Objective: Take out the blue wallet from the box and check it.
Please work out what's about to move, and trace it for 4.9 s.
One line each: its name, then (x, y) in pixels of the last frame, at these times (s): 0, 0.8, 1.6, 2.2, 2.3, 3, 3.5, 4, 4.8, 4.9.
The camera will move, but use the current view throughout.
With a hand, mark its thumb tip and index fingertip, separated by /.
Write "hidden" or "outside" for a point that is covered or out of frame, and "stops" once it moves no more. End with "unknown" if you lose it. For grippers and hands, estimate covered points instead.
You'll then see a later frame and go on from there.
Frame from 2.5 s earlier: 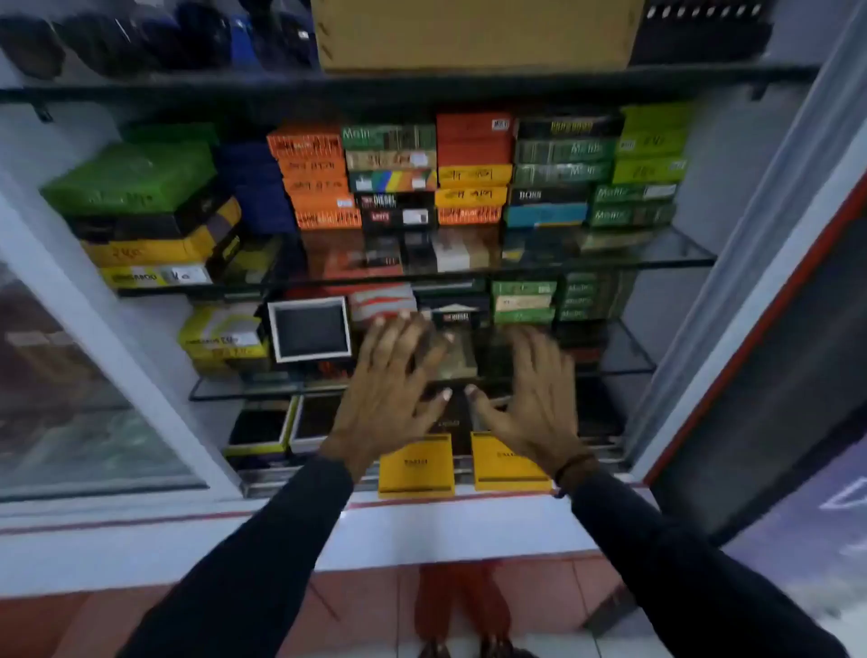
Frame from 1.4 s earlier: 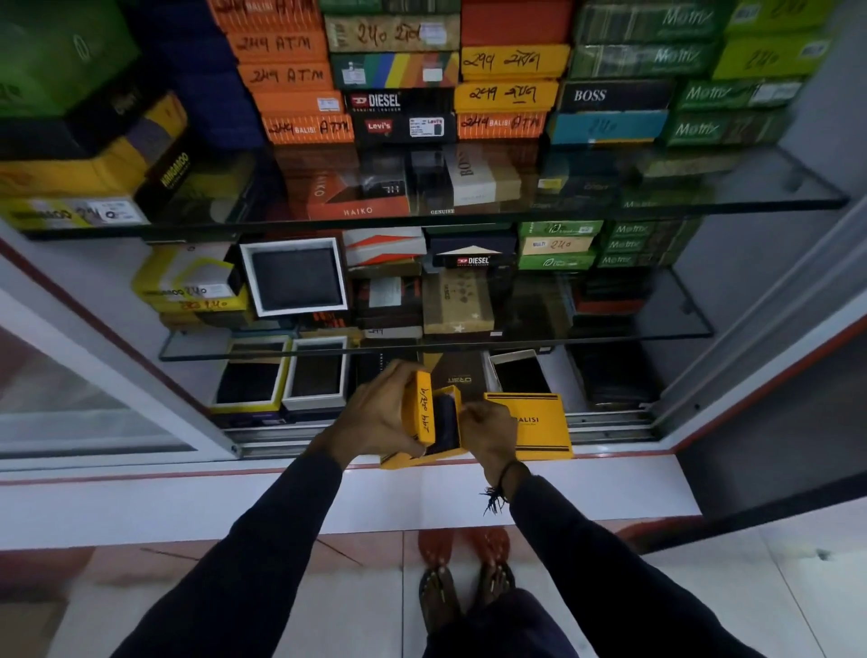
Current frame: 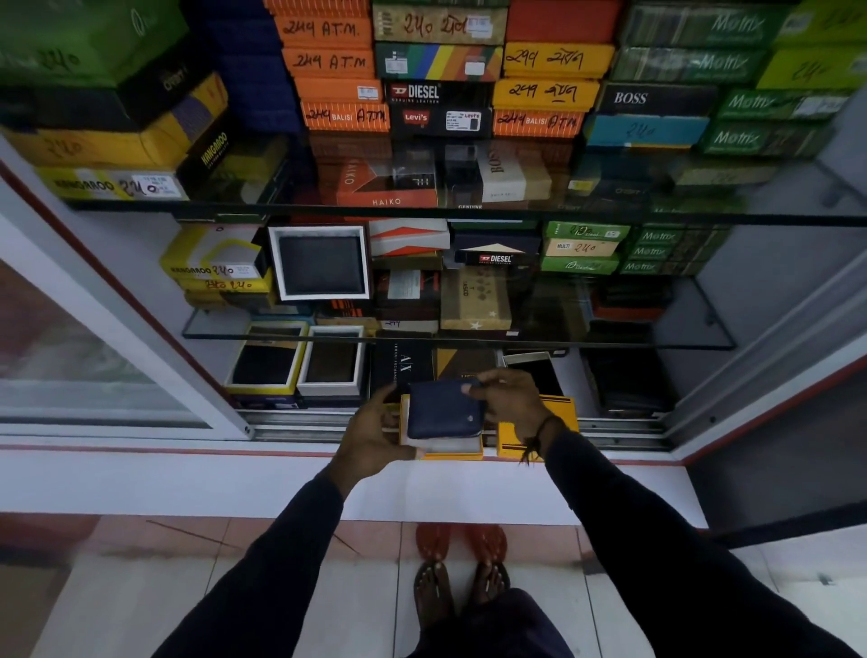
blue wallet: (444, 408) (466, 424) (441, 399) (437, 397) (449, 404) (466, 429) (481, 400) (474, 405) (478, 382) (466, 386)
left hand: (416, 460)/(398, 392) (427, 409)/(446, 409) (421, 409)/(415, 397) (419, 432)/(410, 399) (424, 438)/(418, 403) (429, 455)/(439, 411) (418, 419)/(420, 405) (458, 452)/(452, 425) (462, 394)/(458, 384) (451, 398)/(442, 380)
right hand: (463, 391)/(472, 383) (466, 393)/(447, 394) (467, 406)/(474, 400) (495, 395)/(501, 390) (507, 392)/(516, 384) (476, 400)/(458, 401) (487, 430)/(488, 415) (476, 408)/(480, 408) (475, 407)/(475, 390) (488, 405)/(492, 389)

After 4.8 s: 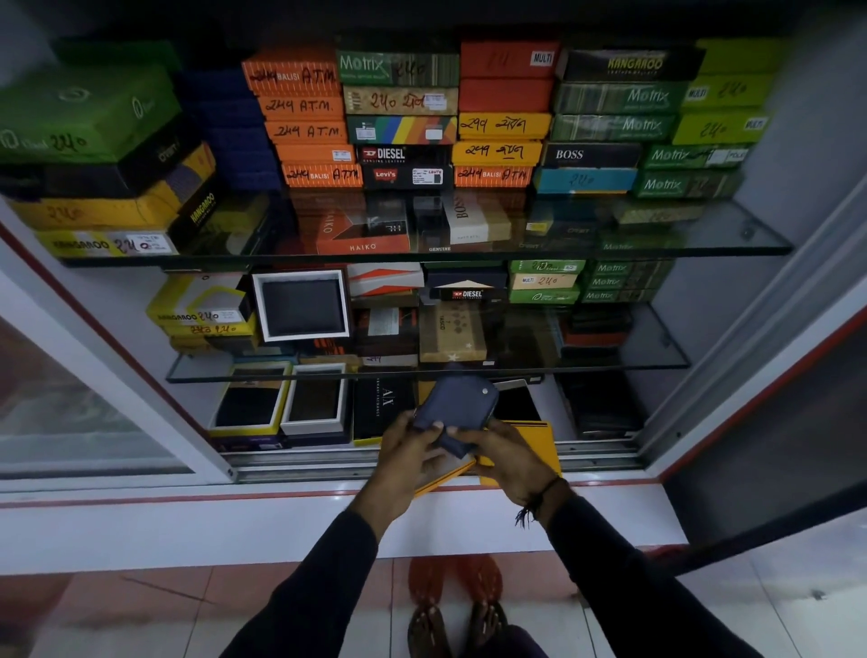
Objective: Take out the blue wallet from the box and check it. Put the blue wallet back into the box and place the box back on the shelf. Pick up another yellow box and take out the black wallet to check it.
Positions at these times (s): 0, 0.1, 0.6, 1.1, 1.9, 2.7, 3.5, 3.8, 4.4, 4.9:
yellow wallet box: (439, 464) (439, 464) (439, 464) (426, 457) (442, 361) (442, 300) stops
blue wallet: (455, 411) (445, 416) (447, 454) (426, 457) (441, 362) (442, 302) stops
yellow wallet box: (523, 452) (523, 452) (523, 452) (523, 452) (523, 452) (523, 452) (500, 456) (468, 445) (440, 457) (445, 467)
black wallet: hidden hidden hidden hidden hidden hidden (498, 459) (467, 447) (439, 459) (454, 440)
left hand: (441, 423)/(437, 414) (430, 428)/(421, 411) (426, 474)/(430, 460) (403, 450)/(398, 447) (411, 354)/(401, 337) (479, 414)/(480, 405) (460, 480)/(455, 398) (415, 490)/(397, 419) (429, 498)/(419, 437) (433, 465)/(423, 417)
right hand: (453, 435)/(454, 419) (466, 432)/(470, 417) (497, 463)/(479, 446) (452, 450)/(456, 445) (465, 350)/(488, 350) (551, 389)/(552, 394) (534, 461)/(540, 468) (498, 445)/(506, 453) (443, 455)/(462, 441) (483, 420)/(477, 426)

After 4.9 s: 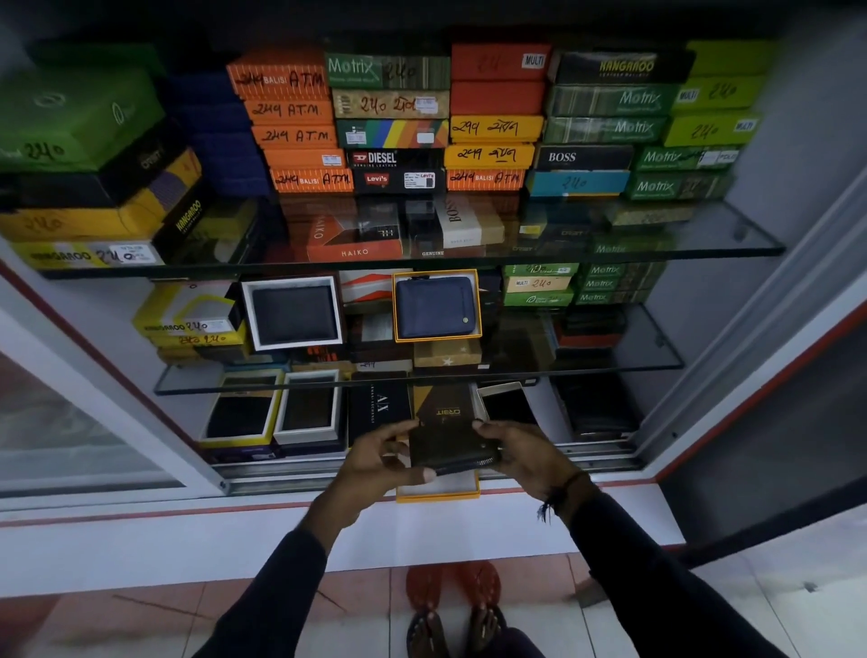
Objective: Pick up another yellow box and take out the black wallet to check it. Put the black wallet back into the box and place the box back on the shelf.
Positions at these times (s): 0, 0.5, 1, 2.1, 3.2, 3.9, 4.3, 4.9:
yellow wallet box: (438, 479) (438, 479) (438, 479) (438, 479) (438, 479) (443, 467) (522, 370) (562, 296)
black wallet: (451, 446) (442, 443) (442, 452) (440, 466) (456, 464) (443, 465) (513, 370) (549, 304)
left hand: (431, 473)/(420, 424) (408, 458)/(421, 440) (408, 461)/(430, 443) (410, 486)/(423, 461) (424, 503)/(425, 447) (420, 473)/(416, 450) (489, 381)/(468, 338) (518, 319)/(510, 276)
right hand: (480, 426)/(473, 432) (486, 446)/(475, 438) (464, 442)/(452, 438) (509, 437)/(522, 433) (479, 464)/(484, 433) (453, 465)/(476, 453) (534, 375)/(568, 361) (575, 310)/(599, 298)

